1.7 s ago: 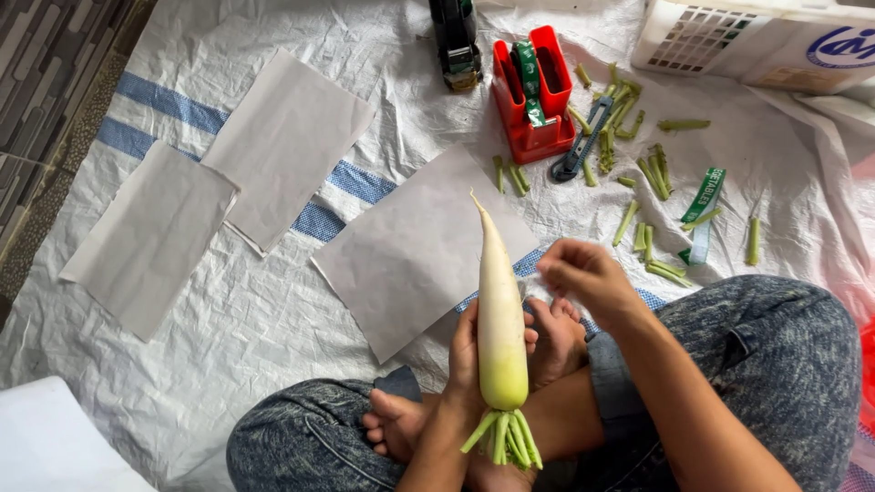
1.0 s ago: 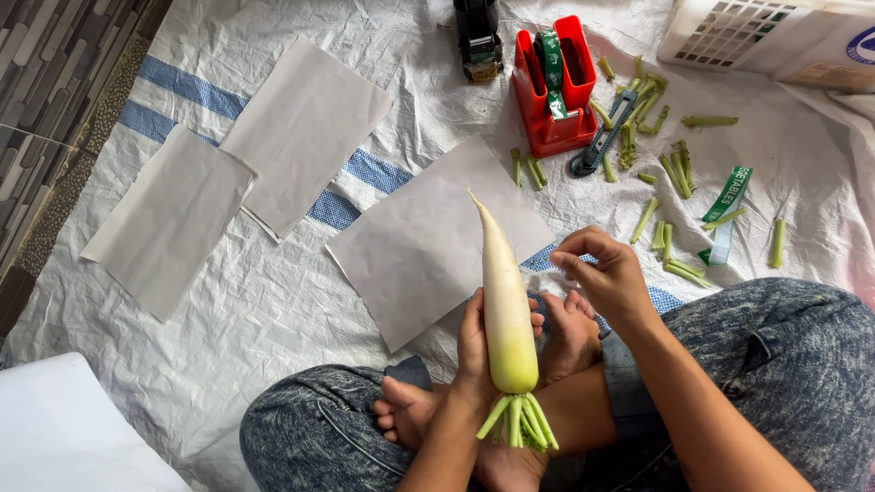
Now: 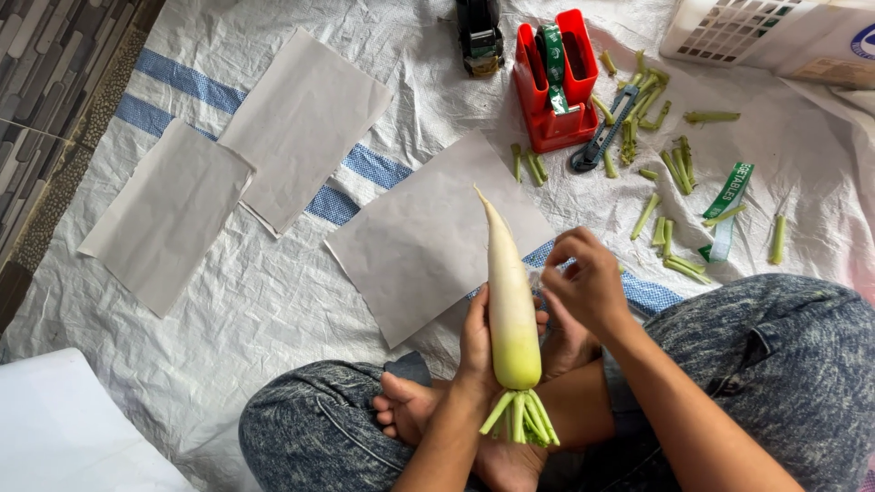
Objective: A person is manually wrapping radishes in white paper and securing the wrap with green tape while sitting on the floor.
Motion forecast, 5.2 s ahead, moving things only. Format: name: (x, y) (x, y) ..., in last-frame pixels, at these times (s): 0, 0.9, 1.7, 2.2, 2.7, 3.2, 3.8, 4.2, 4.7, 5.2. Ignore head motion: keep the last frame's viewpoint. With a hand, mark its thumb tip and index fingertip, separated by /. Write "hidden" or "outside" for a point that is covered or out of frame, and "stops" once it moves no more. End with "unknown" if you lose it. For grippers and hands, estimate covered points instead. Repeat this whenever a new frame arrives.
white radish with green stems: (513, 307) (507, 306) (517, 282) (578, 232) (536, 265) (507, 273) (508, 282) (502, 283) (562, 248) (823, 201)
green radish stem piece: hidden hidden hidden hidden hidden hidden hidden (422, 270) (457, 271) hidden
left hand: (482, 287)/(521, 295) (475, 286)/(519, 295) (508, 298)/(479, 264) (531, 302)/(534, 289) (566, 328)/(520, 269) (475, 283)/(476, 285) (452, 275)/(448, 276) (437, 273)/(451, 277) (471, 276)/(476, 266) (554, 327)/(544, 255)
right hand: (545, 269)/(547, 268) (568, 240)/(569, 239) (510, 291)/(510, 267) (587, 232)/(548, 238) (563, 240)/(533, 267) (511, 317)/(509, 249) (516, 319)/(508, 262) (510, 318)/(508, 260) (557, 290)/(562, 232) (848, 228)/(794, 163)

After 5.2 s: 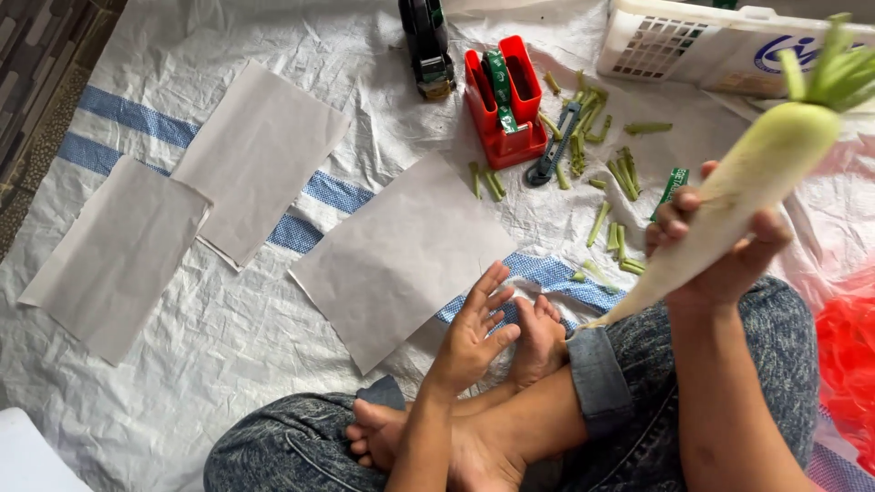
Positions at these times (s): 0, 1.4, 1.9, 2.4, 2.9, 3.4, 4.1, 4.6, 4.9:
white radish with green stems: (731, 198) (442, 277) (436, 276) (419, 259) (339, 250) (117, 330) (120, 335) (316, 263) (377, 276)
white wrapping paper sheet: (401, 260) (401, 260) (401, 260) (401, 260) (401, 260) (519, 162) (424, 225) (375, 263) (368, 258)
left hand: (514, 335)/(498, 266) (435, 338)/(414, 316) (431, 327)/(406, 305) (420, 306)/(392, 286) (364, 291)/(349, 292) (207, 348)/(194, 339) (201, 357)/(198, 351) (309, 304)/(288, 291) (372, 303)/(347, 286)
right hand: (753, 221)/(705, 166) (494, 234)/(482, 226) (504, 225)/(507, 223) (469, 267)/(453, 266) (488, 242)/(513, 215) (599, 204)/(603, 196) (530, 219)/(514, 213) (461, 255)/(464, 248) (465, 252)/(466, 247)

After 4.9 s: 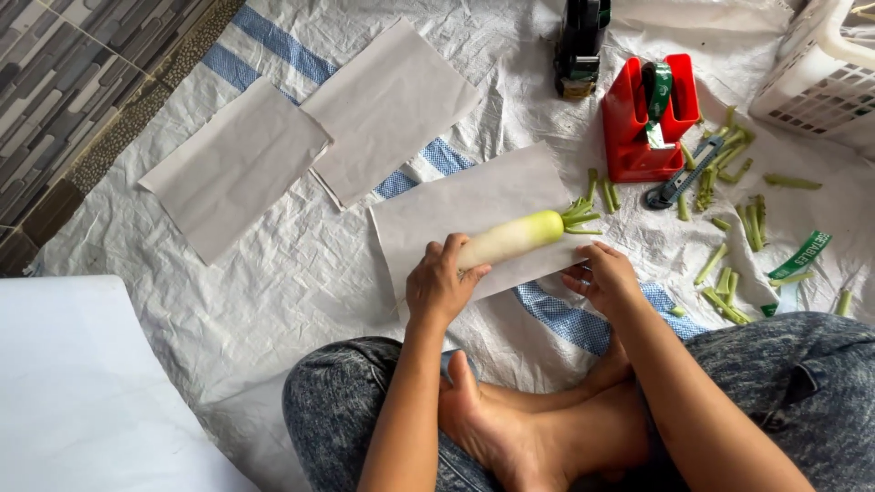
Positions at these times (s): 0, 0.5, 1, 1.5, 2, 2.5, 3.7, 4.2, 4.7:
white radish with green stems: (499, 243) (520, 242) (525, 243) (518, 240) (517, 240) (514, 237) (501, 230) (496, 220) (494, 212)
white wrapping paper sheet: (479, 225) (480, 226) (480, 225) (483, 222) (483, 219) (479, 215) (477, 211) stops
left hand: (488, 268)/(466, 244) (506, 264)/(485, 242) (509, 265)/(490, 243) (500, 264)/(483, 238) (501, 271)/(496, 266) (496, 256)/(488, 254) (506, 223)/(507, 222) (498, 227)/(499, 202) (508, 232)/(496, 194)
right hand: (579, 246)/(578, 241) (554, 260)/(553, 262) (553, 260)/(546, 269) (550, 258)/(542, 268) (551, 250)/(542, 257) (539, 258)/(528, 241) (516, 227)/(510, 207) (500, 211)/(510, 200) (499, 189)/(515, 196)

